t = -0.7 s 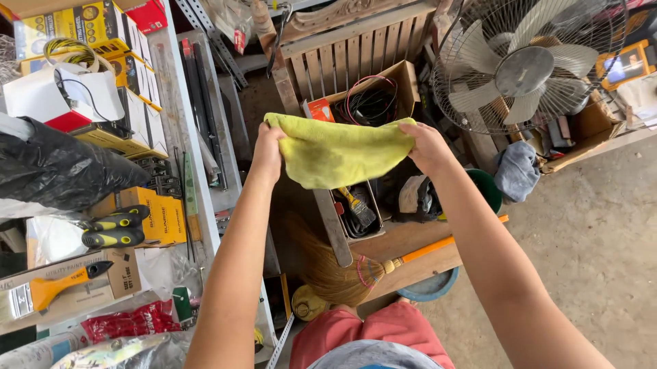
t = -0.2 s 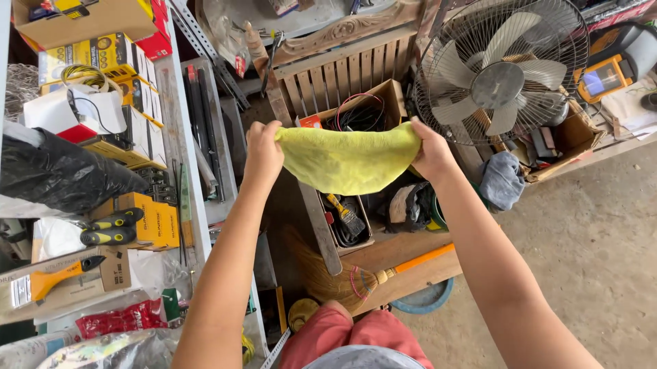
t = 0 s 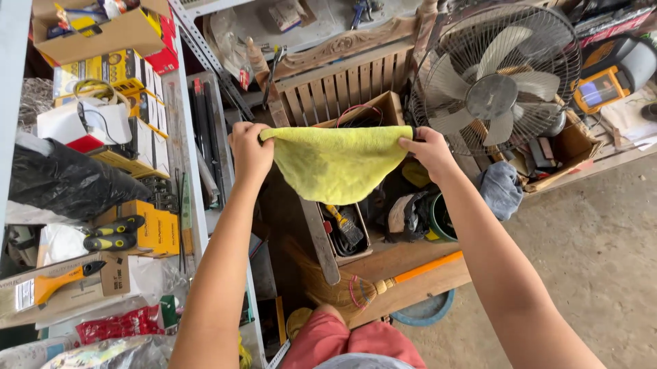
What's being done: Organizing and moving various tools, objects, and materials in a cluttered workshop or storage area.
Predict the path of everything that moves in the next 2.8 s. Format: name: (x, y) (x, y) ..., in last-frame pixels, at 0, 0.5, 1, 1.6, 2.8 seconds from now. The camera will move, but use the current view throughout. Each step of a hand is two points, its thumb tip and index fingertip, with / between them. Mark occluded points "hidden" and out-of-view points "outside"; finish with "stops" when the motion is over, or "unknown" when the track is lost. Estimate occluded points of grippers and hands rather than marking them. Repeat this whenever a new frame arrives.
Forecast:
yellow-green and gray cloth: (337, 161) (326, 129) (320, 89) (319, 89) (302, 74)
left hand: (270, 135)/(268, 131) (272, 112)/(267, 108) (267, 73)/(264, 78) (283, 73)/(276, 72) (371, 209)/(381, 202)
right hand: (400, 140)/(405, 138) (388, 105)/(393, 101) (371, 56)/(382, 51) (352, 66)/(363, 60) (392, 219)/(393, 210)

